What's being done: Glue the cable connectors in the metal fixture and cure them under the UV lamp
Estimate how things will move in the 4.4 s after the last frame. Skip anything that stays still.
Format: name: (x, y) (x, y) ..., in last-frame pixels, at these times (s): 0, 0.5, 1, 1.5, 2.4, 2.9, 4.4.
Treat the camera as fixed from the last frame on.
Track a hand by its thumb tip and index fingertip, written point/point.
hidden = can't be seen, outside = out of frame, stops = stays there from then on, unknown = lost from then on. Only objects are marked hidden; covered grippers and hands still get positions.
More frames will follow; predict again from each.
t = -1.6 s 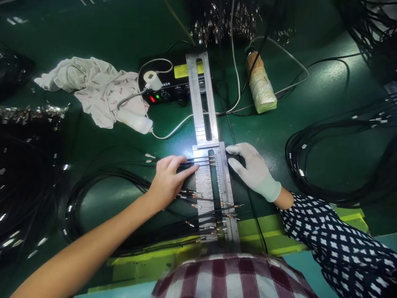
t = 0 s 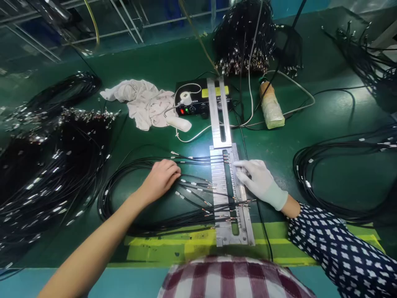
black cable with metal connector: (189, 175) (206, 166) (212, 164) (214, 164) (205, 165) stops
black cable with metal connector: hidden hidden hidden (208, 186) (201, 180) (215, 167) (205, 169)
black cable with metal connector: hidden hidden hidden hidden (209, 188) (209, 188) (199, 186)
left hand: (182, 174)/(183, 174) (206, 168)/(210, 168) (216, 166)/(223, 165) (213, 169)/(220, 165) (199, 179)/(200, 179) (215, 171)/(223, 168) (192, 184)/(195, 180)
right hand: (237, 171)/(233, 165) (249, 163)/(242, 162) (246, 163)/(240, 163) (245, 164)/(240, 165) (245, 165)/(239, 166) (243, 165)/(238, 166) (245, 172)/(240, 173)

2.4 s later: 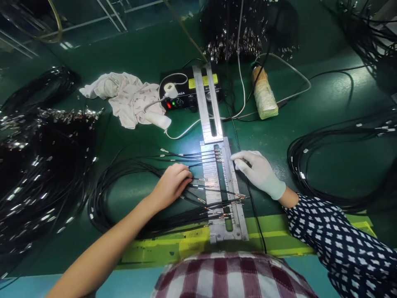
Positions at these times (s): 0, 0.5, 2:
black cable with metal connector: (192, 178) (206, 164) (197, 166)
left hand: (190, 178)/(192, 177) (206, 168)/(215, 164) (183, 183)/(186, 179)

